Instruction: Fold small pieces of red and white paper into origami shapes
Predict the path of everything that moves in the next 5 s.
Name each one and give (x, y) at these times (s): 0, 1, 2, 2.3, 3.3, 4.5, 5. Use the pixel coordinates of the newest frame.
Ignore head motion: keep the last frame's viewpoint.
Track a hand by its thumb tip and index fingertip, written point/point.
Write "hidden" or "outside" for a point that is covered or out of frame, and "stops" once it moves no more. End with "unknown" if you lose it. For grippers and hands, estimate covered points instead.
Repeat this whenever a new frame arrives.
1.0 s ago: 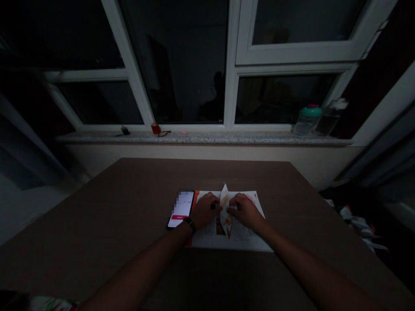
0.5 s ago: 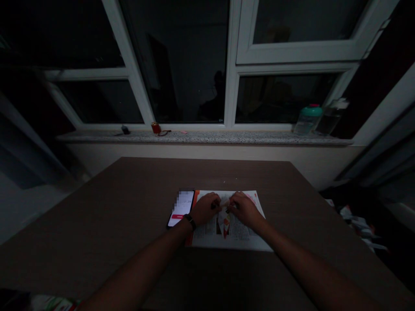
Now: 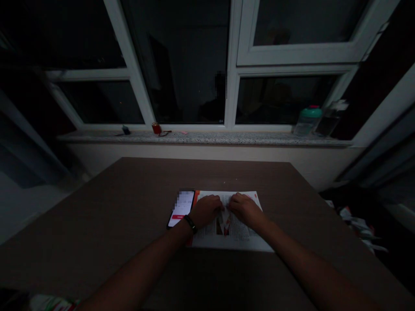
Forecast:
red and white folded origami paper: (225, 217) (224, 217) (225, 217) (225, 216) (226, 211) stops
left hand: (218, 208)/(222, 212) (219, 212)/(222, 214) (221, 220)/(225, 214) (220, 221)/(225, 214) (223, 218)/(223, 218) (222, 209)/(225, 206) (221, 213)/(222, 211)

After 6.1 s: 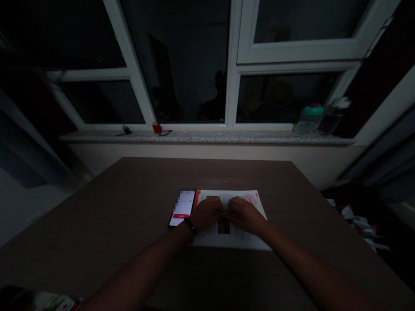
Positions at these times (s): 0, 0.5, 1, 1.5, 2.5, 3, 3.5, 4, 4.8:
left hand: (223, 213)/(222, 213) (224, 215)/(225, 207) (226, 216)/(228, 204) (225, 216)/(227, 204) (225, 213)/(224, 211) (224, 209)/(223, 203) (224, 210)/(224, 208) stops
right hand: (229, 215)/(230, 215) (230, 215)/(230, 216) (229, 212)/(229, 212) (229, 209)/(229, 210) (231, 211)/(231, 207) (232, 208)/(231, 202) (233, 209)/(236, 209) (232, 208)/(230, 210) (232, 210)/(232, 211)

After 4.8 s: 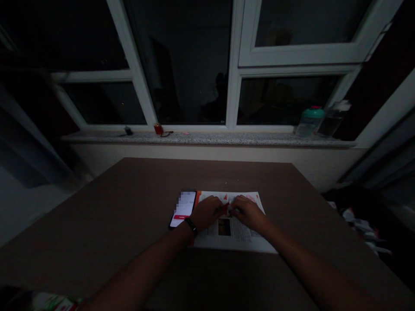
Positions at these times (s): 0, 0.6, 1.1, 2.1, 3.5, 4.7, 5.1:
left hand: (223, 211)/(222, 211) (224, 211)/(223, 212) (221, 214)/(224, 212) (222, 215)/(224, 217) (225, 218)/(229, 212) (221, 211)/(222, 201) (221, 210)/(223, 198)
right hand: (232, 212)/(233, 212) (233, 209)/(232, 211) (233, 216)/(231, 214) (239, 213)/(235, 215) (234, 207)/(231, 209) (232, 209)/(232, 202) (233, 207)/(232, 205)

